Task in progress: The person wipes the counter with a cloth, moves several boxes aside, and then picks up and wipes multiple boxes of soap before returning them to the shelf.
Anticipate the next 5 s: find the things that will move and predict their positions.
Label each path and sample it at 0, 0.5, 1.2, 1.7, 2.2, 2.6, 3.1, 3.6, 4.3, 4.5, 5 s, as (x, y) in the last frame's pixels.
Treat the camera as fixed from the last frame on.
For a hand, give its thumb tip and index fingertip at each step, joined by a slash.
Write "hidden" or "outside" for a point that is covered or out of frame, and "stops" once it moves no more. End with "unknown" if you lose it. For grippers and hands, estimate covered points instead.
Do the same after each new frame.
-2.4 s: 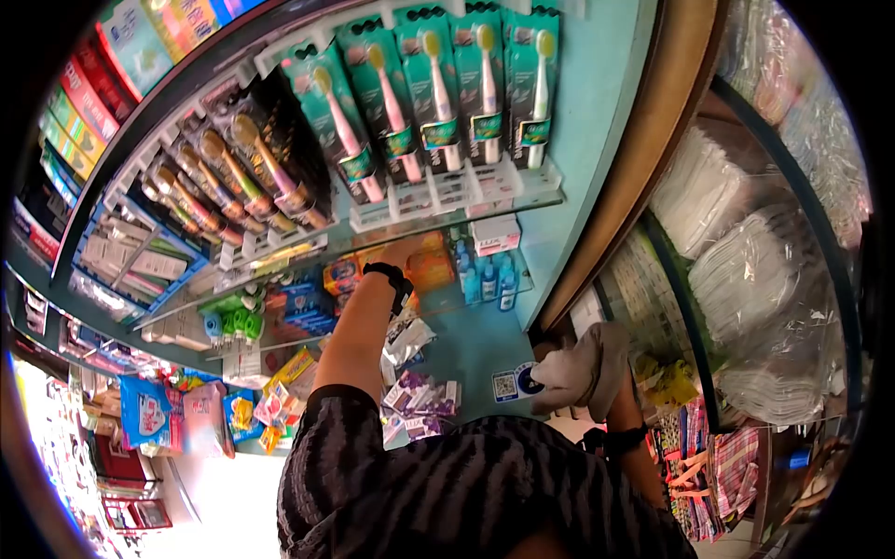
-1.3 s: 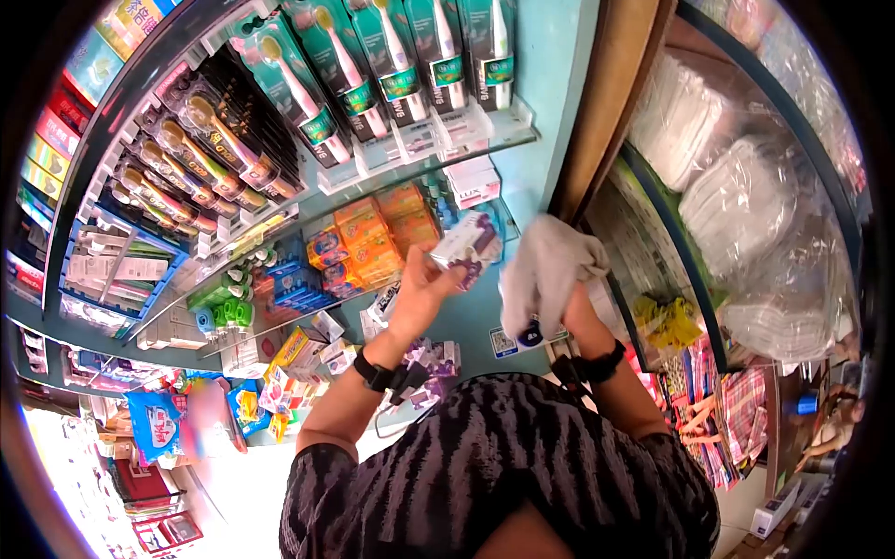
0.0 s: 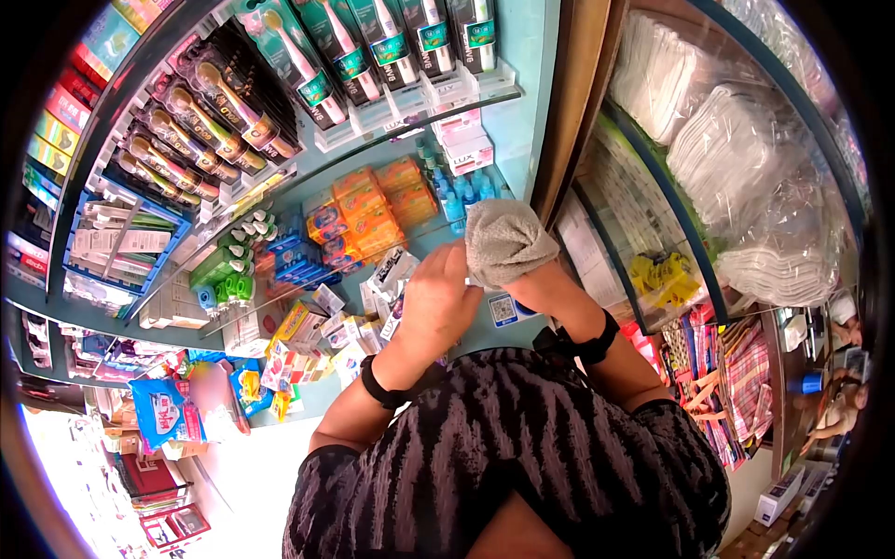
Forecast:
grey cleaning cloth: (506, 240) (531, 240) (512, 244) (502, 222) (516, 217) (509, 225) (484, 243) (461, 275) (458, 283) (476, 267) (495, 269)
purple and white Lux soap box: (473, 278) (481, 263) (470, 253) (484, 268) (487, 265) (478, 264) (429, 246) (405, 267) (383, 347) (408, 373) (421, 362)
left hand: (477, 282)/(471, 244) (468, 271)/(462, 234) (457, 243)/(440, 208) (476, 267)/(468, 219) (483, 265)/(472, 228) (463, 256)/(463, 230) (434, 242)/(416, 218) (429, 285)/(394, 243) (406, 378)/(380, 339) (416, 393)/(401, 365) (420, 373)/(410, 351)
right hand: (481, 266)/(474, 241) (521, 233)/(500, 223) (499, 229)/(478, 217) (488, 235)/(466, 229) (488, 237)/(483, 212) (495, 217)/(481, 207) (472, 236)/(458, 232) (456, 243)/(439, 244) (468, 226)/(447, 232) (497, 212)/(475, 220) (515, 214)/(494, 223)

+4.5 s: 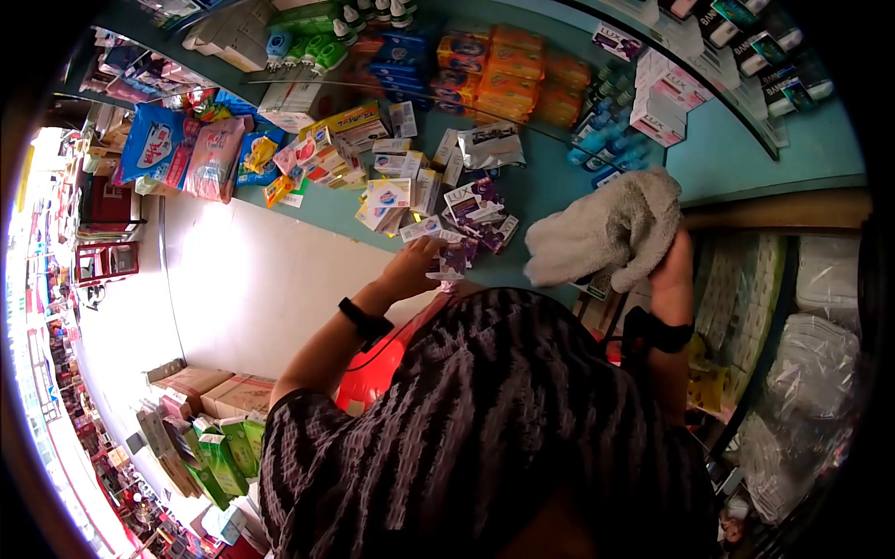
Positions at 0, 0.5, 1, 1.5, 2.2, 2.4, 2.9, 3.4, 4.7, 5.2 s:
grey cleaning cloth: (610, 228) (618, 243) (640, 237) (666, 260) (671, 287) (678, 292) (689, 242) (650, 261) (650, 314) (647, 292)
purple and white Lux soap box: (450, 257) (460, 249) (477, 248) hidden hidden hidden hidden hidden hidden hidden
purple and white Lux soap box: (617, 42) (617, 42) hidden hidden hidden hidden (678, 188) (632, 269) (614, 297) (623, 282)
left hand: (440, 280)/(446, 243) (448, 257)/(457, 231) (488, 229)/(496, 207) (588, 92)/(588, 80) (589, 59)/(587, 49) (597, 59)/(596, 47) (651, 204)/(674, 168) (621, 286)/(649, 244) (607, 262)/(617, 232) (638, 285)/(634, 234)
right hand: (673, 208)/(646, 191) (678, 222)/(653, 207) (698, 230)/(673, 206) (684, 258)/(674, 232) (711, 294)/(702, 273) (695, 293)/(694, 281) (704, 239)/(692, 212) (643, 246)/(650, 223) (666, 294)/(645, 270) (626, 295)/(644, 255)

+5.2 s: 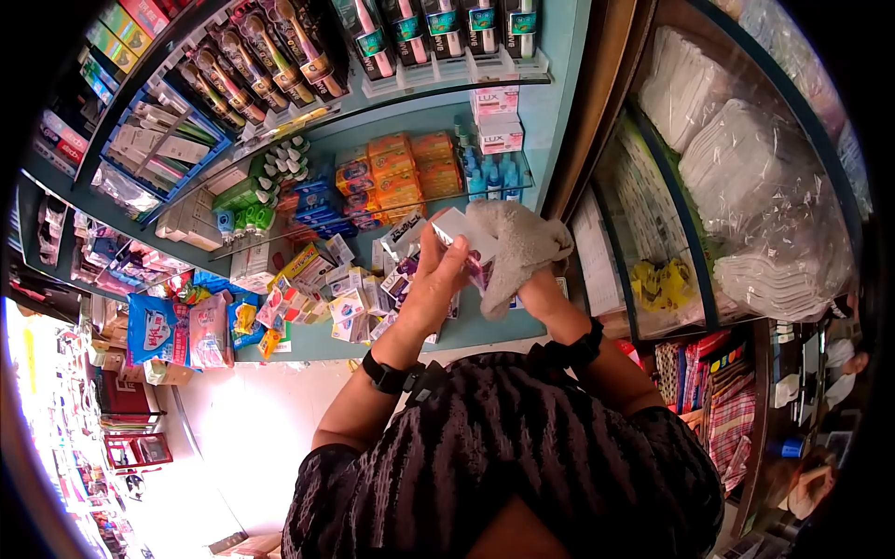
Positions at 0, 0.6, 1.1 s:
purple and white Lux soap box: (459, 245) (483, 276) (475, 274)
left hand: (456, 235)/(455, 214) (482, 264)/(478, 225) (488, 270)/(490, 241)

